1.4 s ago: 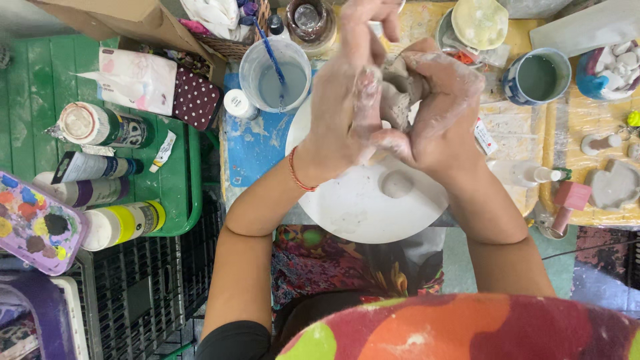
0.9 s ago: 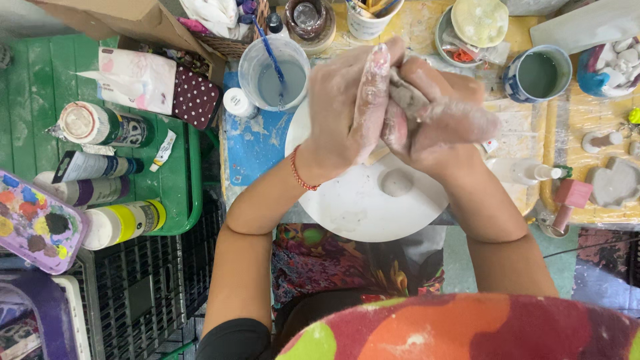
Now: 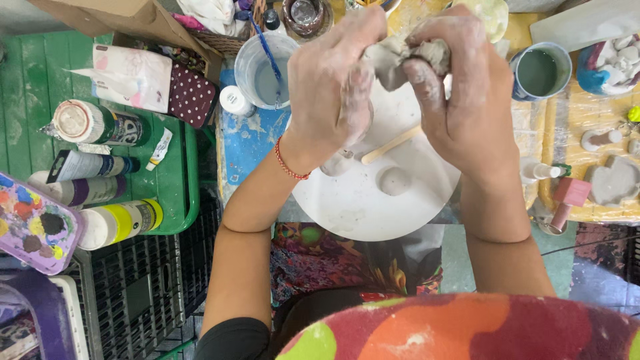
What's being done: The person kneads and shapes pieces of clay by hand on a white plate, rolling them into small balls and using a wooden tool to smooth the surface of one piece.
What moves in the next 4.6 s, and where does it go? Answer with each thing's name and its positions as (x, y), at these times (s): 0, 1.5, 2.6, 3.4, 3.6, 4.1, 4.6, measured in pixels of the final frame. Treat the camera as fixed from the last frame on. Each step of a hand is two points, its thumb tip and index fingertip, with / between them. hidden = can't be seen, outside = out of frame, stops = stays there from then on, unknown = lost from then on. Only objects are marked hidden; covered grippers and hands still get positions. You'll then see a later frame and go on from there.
gray clay lump: (402, 58) (435, 60) (421, 55) (415, 68) (406, 89) (413, 71) (388, 86)
left hand: (365, 67)/(379, 32) (432, 113)/(411, 25) (399, 54)/(416, 53) (351, 46)/(415, 38) (358, 40)/(426, 47) (393, 47)/(433, 71) (365, 48)/(404, 89)
right hand: (417, 66)/(426, 40) (494, 68)/(470, 8) (455, 90)/(429, 21) (487, 65)/(430, 37) (467, 71)/(414, 39) (489, 75)/(528, 3) (500, 92)/(493, 9)

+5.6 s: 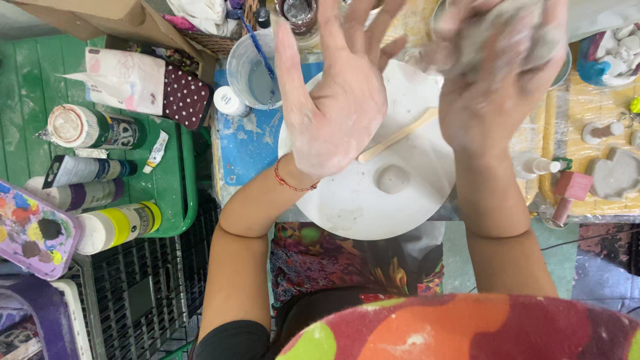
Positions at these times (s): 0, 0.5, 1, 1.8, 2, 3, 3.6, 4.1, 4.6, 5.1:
gray clay lump: (505, 38) (506, 95) (339, 81) (383, 96) (444, 105) (444, 90) (366, 113) (358, 117) (491, 77) (470, 81)
left hand: (279, 33)/outside outside (332, 46)/(352, 24) (310, 57)/(370, 54) (315, 92)/(385, 29) (309, 19)/(380, 53) (327, 35)/(347, 108) (311, 15)/(349, 86) (272, 26)/outside (310, 21)/outside
right hand: (512, 52)/(480, 38) (589, 124)/(471, 102) (340, 168)/(352, 56) (334, 153)/(393, 30) (437, 144)/(409, 68) (413, 151)/(396, 78) (474, 99)/(550, 11) (372, 165)/(416, 38) (502, 94)/(468, 50) (537, 53)/(460, 58)

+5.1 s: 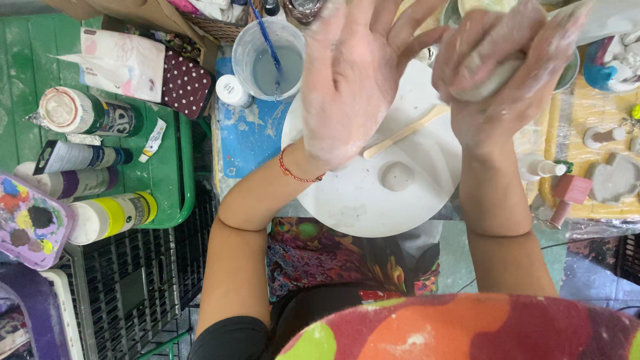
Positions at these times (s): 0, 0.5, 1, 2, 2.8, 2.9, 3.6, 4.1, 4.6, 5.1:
gray clay lump: (490, 76) (332, 74) (432, 75) (335, 37) (378, 99) (358, 113) (471, 98) (435, 120) (388, 147) (378, 179)
left hand: (322, 5)/outside (301, 2)/(314, 72) (330, 58)/outside outside (340, 44)/outside (309, 40)/outside outside (410, 216)/(491, 79) (336, 158)/outside (340, 174)/(351, 39)
right hand: (565, 49)/(480, 52) (429, 143)/(399, 29) (365, 129)/(426, 14) (376, 164)/(331, 50) (376, 99)/(414, 10) (334, 133)/(350, 71) (471, 91)/(444, 95) (512, 74)/(611, 18) (319, 154)/(378, 8) (310, 238)/(324, 134)

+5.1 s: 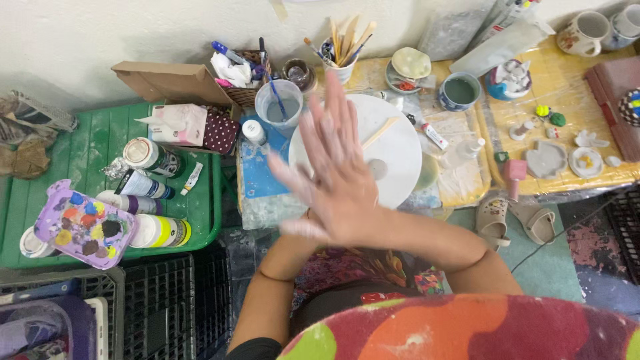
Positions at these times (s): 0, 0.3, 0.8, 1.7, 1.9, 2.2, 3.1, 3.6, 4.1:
gray clay lump: (329, 169) (328, 182) (328, 203) (353, 219) hidden hidden hidden (339, 238) hidden
left hand: (299, 162)/(307, 95) (232, 170)/(279, 91) (258, 198)/(283, 112) (288, 237)/(317, 166) (274, 227)/(304, 154) (310, 231)/(328, 176) (288, 225)/(324, 195) (281, 230)/(307, 172) (310, 203)/(326, 171)
right hand: (287, 210)/(282, 131) (298, 198)/(300, 127) (331, 216)/(351, 133) (342, 200)/(340, 142) (294, 238)/(293, 188) (303, 225)/(306, 160) (283, 231)/(278, 175) (351, 231)/(316, 186) (346, 255)/(325, 214)

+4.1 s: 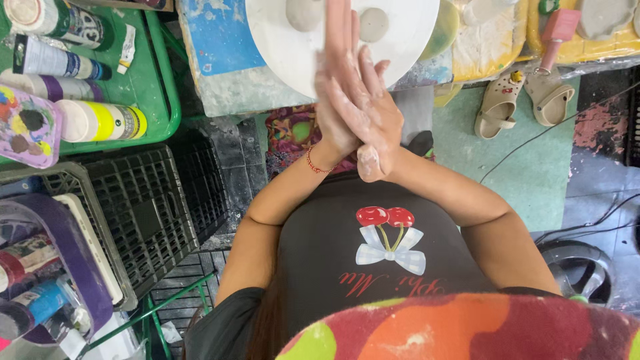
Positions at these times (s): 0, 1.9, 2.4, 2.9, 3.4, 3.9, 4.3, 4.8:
gray clay lump: hidden (341, 75) (345, 80) (352, 87) (294, 86) (300, 91) (308, 96) (342, 85)
wooden sculpting tool: hidden hidden (449, 54) (461, 84) (394, 110) (386, 109) (402, 108) (421, 102)
left hand: (317, 66)/(340, 15) (355, 81)/(352, 59) (336, 59)/(360, 78) (341, 60)/(367, 85) (274, 65)/(298, 83) (281, 70)/(303, 85) (288, 81)/(318, 92) (322, 60)/(355, 85)

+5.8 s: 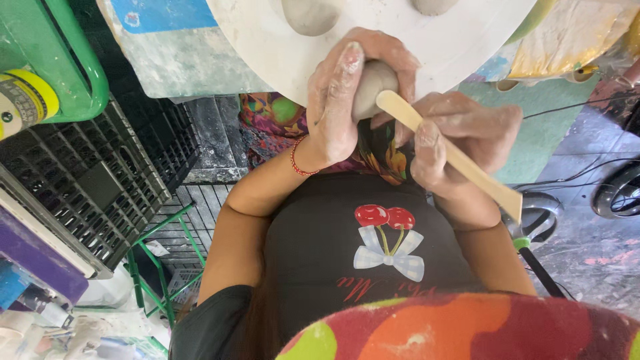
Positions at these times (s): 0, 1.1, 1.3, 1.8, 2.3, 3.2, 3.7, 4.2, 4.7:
gray clay lump: (375, 88) (388, 91) (388, 92) (394, 93) (399, 92) (396, 78) (401, 68) (415, 66) (427, 90)
wooden sculpting tool: (451, 153) (475, 162) (475, 146) (498, 151) (460, 157) (446, 156) (438, 139) (483, 144) (478, 174)
left hand: (344, 51)/(399, 61) (371, 59)/(406, 23) (374, 59)/(408, 28) (376, 60)/(419, 34) (384, 39)/(441, 72) (378, 18)/(399, 85) (380, 24)/(401, 63) (417, 113)/(426, 23) (449, 113)/(465, 64)
right hand: (427, 123)/(462, 118) (450, 120)/(481, 118) (450, 109)/(477, 107) (472, 104)/(497, 105) (444, 128)/(461, 120) (426, 127)/(448, 119) (418, 115)/(443, 108) (475, 115)/(499, 105) (471, 144)/(471, 140)

